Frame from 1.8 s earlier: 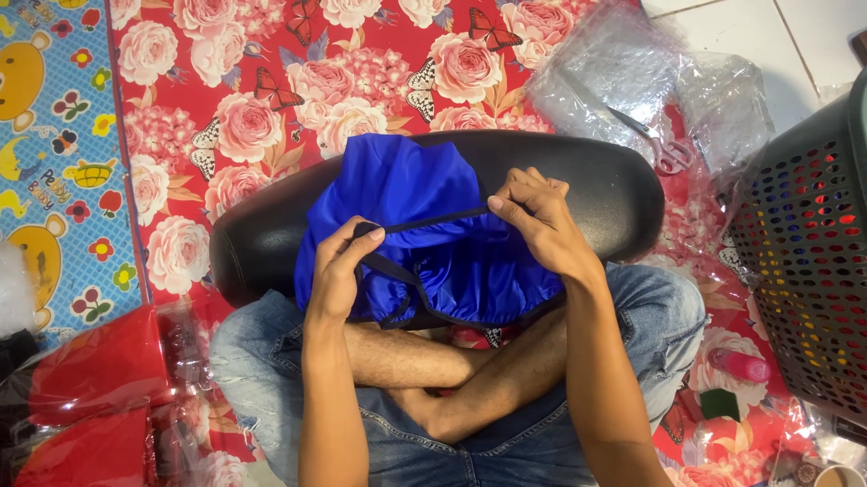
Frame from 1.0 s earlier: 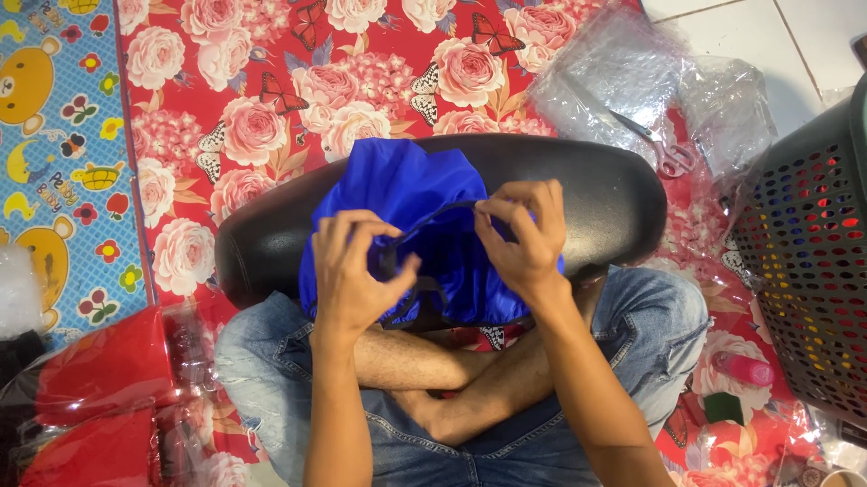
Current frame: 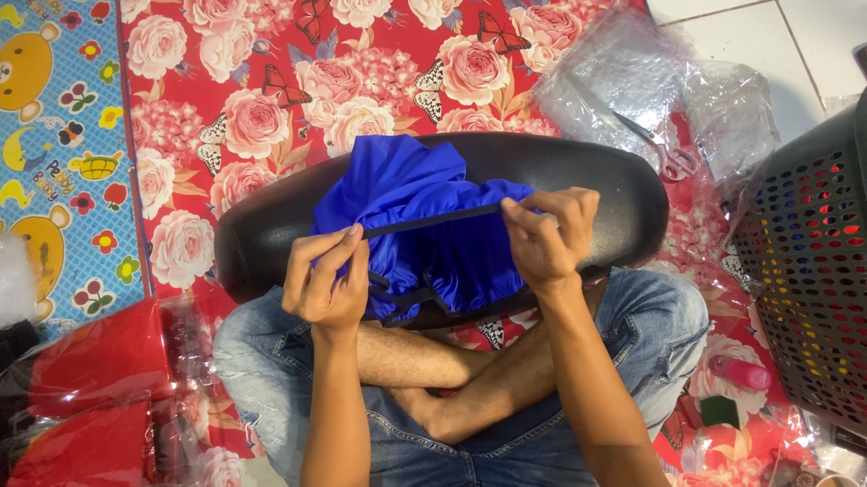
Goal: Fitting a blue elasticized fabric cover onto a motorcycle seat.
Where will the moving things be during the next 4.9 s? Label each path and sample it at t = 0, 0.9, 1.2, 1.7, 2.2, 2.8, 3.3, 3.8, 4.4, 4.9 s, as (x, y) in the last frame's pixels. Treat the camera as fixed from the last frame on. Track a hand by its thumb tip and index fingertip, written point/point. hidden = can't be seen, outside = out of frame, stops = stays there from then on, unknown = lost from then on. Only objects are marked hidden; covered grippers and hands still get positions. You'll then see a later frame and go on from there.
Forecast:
blue elasticized fabric seat cover: (423, 227) (425, 229) (430, 228) (418, 227) (404, 219) (417, 224) (424, 226) (418, 227) (414, 228) (407, 227)
left hand: (356, 222)/(362, 229) (377, 227)/(382, 244) (353, 219)/(365, 243) (370, 219)/(371, 225) (431, 236)/(422, 240) (332, 222)/(337, 236) (341, 217)/(341, 224) (364, 219)/(368, 236) (399, 236)/(395, 221) (411, 257)/(386, 216)
right hand: (504, 187)/(507, 206) (496, 210)/(497, 229) (521, 191)/(517, 218) (479, 209)/(478, 210) (451, 232)/(456, 240) (506, 182)/(508, 201) (515, 178)/(520, 183) (482, 203)/(484, 230) (465, 224)/(461, 225) (500, 209)/(488, 228)

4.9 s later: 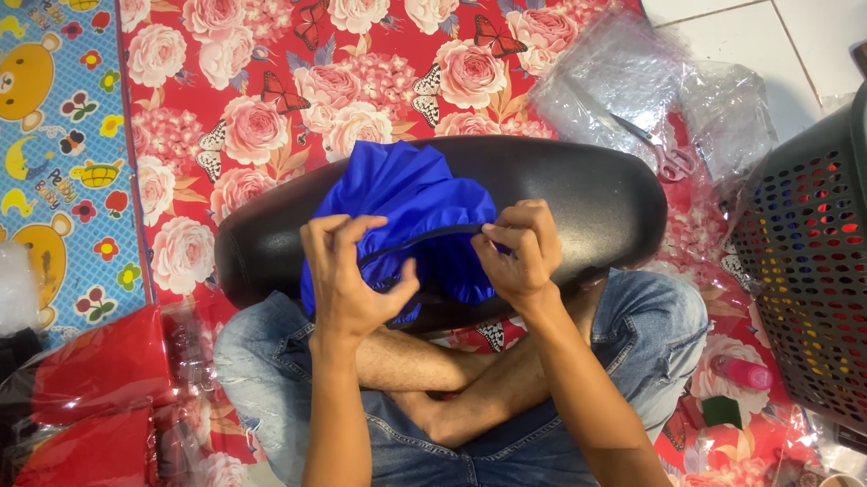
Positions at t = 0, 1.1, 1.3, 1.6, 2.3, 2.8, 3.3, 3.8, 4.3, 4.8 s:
blue elasticized fabric seat cover: (404, 227) (412, 226) (419, 225) (408, 225) (408, 226) (413, 225) (414, 224) (397, 232) (379, 226) (396, 219)
left hand: (408, 258)/(383, 217) (323, 230)/(325, 246) (325, 227)/(327, 241) (392, 236)/(391, 233) (389, 242)/(392, 242) (404, 238)/(405, 238) (415, 243)/(411, 228) (411, 273)/(390, 244) (413, 236)/(415, 232) (370, 225)/(382, 232)
right hand: (497, 209)/(485, 228) (534, 176)/(530, 197) (543, 172)/(538, 189) (463, 231)/(464, 225) (490, 204)/(487, 213) (500, 199)/(499, 203) (500, 209)/(499, 202) (493, 200)/(490, 207) (434, 226)/(440, 237) (439, 226)/(442, 240)

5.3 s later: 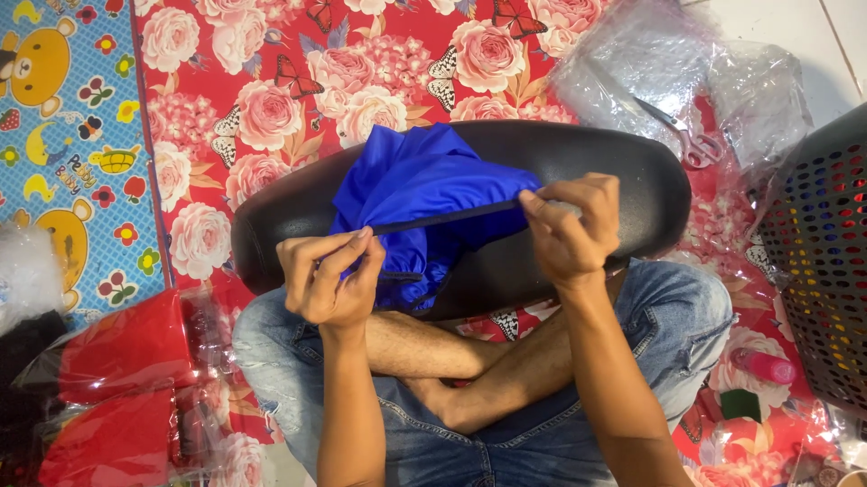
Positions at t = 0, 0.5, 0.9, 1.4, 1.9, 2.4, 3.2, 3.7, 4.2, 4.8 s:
blue elasticized fabric seat cover: (423, 211) (434, 209) (424, 211) (427, 210) (432, 204) (426, 206) (467, 223) (451, 264) (447, 268) (482, 252)
left hand: (363, 220)/(371, 232) (396, 220)/(408, 212) (388, 219)/(388, 223) (419, 225)/(416, 217) (444, 237)/(409, 222) (411, 222)/(421, 233) (422, 240)/(417, 258) (360, 238)/(368, 255) (348, 242)/(356, 259) (451, 265)/(415, 243)
right hand: (521, 183)/(522, 201) (495, 188)/(495, 192) (483, 196)/(481, 213) (477, 211)/(474, 208) (490, 208)/(487, 223) (452, 221)/(458, 231) (555, 187)/(546, 208) (496, 205)/(490, 220) (543, 186)/(537, 201) (514, 210)/(510, 224)

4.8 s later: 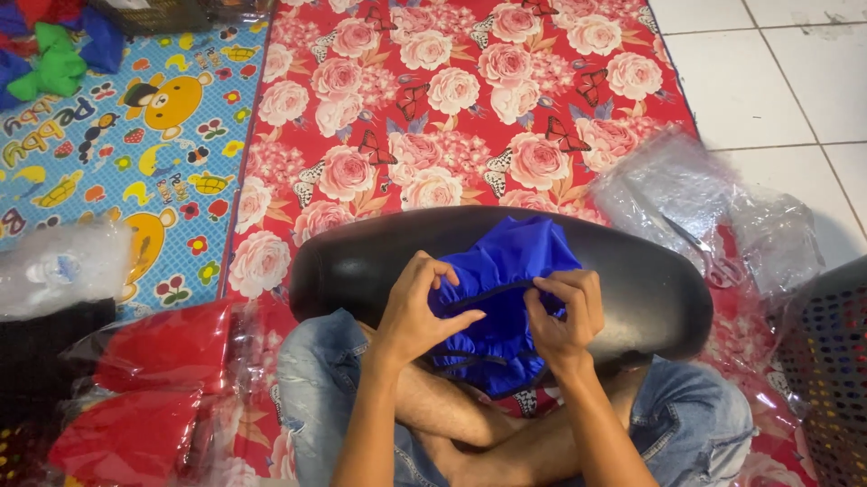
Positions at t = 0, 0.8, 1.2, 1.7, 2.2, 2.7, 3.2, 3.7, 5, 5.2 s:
blue elasticized fabric seat cover: (508, 300) (480, 303) (495, 301) (480, 296) (485, 296) (483, 300) (502, 299) (501, 296) (489, 313) (485, 310)
left hand: (478, 309)/(451, 281) (463, 279)/(468, 289) (446, 278)/(452, 288) (424, 268)/(429, 276) (423, 266)/(428, 273) (426, 268)/(433, 275) (417, 260)/(423, 272) (433, 271)/(433, 264) (457, 286)/(457, 283) (450, 277)/(458, 273)
right hand: (540, 270)/(535, 280) (493, 286)/(501, 290) (489, 299)/(483, 288) (492, 289)/(492, 296) (472, 298)/(480, 297) (551, 269)/(539, 276) (614, 246)/(603, 257) (588, 254)/(590, 260) (477, 317)/(479, 271) (501, 293)/(494, 279)

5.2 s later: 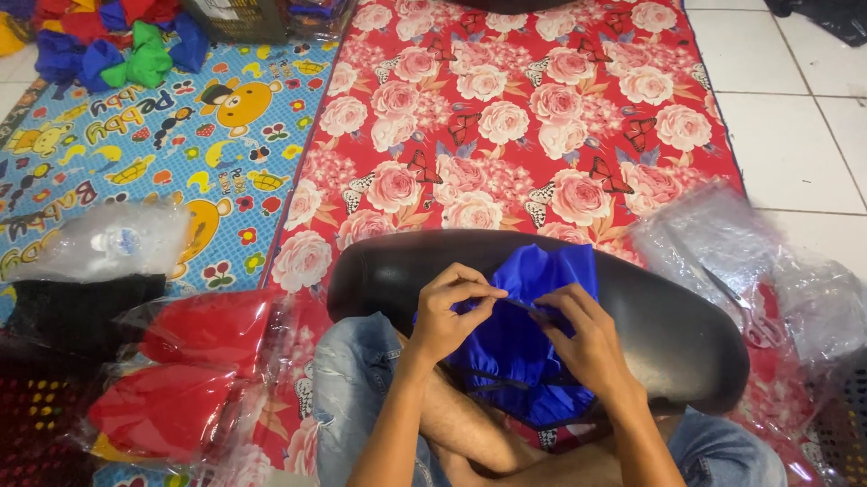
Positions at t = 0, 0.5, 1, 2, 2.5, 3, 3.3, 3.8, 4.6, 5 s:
left hand: (494, 294)/(504, 291) (493, 291)/(496, 286) (495, 293)/(493, 283) (480, 291)/(486, 286) (482, 287)/(490, 289) (458, 281)/(455, 292) (441, 279)/(441, 288) (453, 295)/(451, 314) (552, 339)/(547, 302) (528, 332)/(532, 337)
right hand: (537, 319)/(534, 304) (536, 342)/(547, 312) (532, 341)/(552, 305) (587, 329)/(582, 323) (611, 292)/(623, 298) (630, 285)/(626, 301) (625, 285)/(621, 295) (581, 325)/(576, 346) (566, 320)/(573, 345) (569, 319)/(584, 344)

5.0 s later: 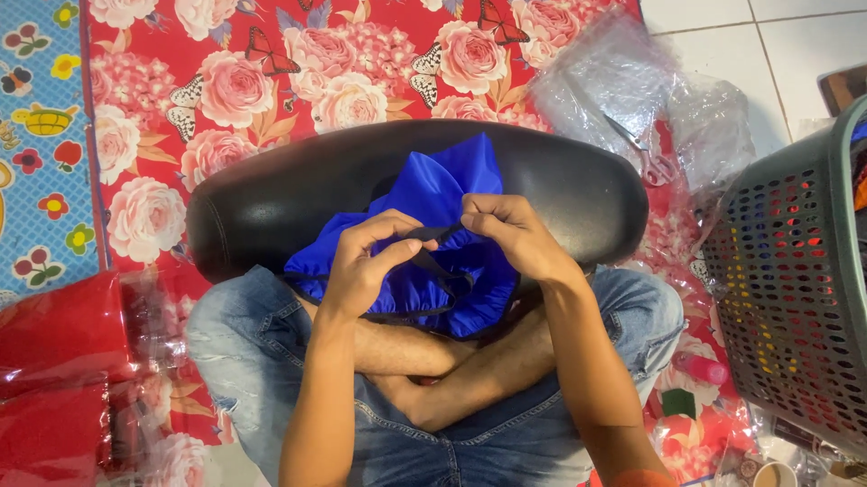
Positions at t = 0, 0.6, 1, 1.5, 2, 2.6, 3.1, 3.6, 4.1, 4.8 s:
blue elasticized fabric seat cover: (423, 250) (426, 242) (424, 240) (433, 219) (429, 218) stops
left hand: (423, 246)/(429, 250) (401, 221)/(382, 262) (404, 215)/(413, 226) (351, 215)/(359, 221) (298, 213)/(307, 221) (345, 215)/(356, 225) (374, 218)/(372, 216) (434, 269)/(387, 230) (353, 215)/(360, 221) (329, 216)/(342, 227)
right hand: (468, 214)/(487, 240) (458, 206)/(443, 206) (450, 208)/(446, 219) (512, 180)/(509, 200) (566, 161)/(557, 183) (524, 171)/(517, 198) (499, 194)/(499, 190) (485, 197)/(491, 210) (489, 184)/(491, 200) (561, 157)/(559, 181)

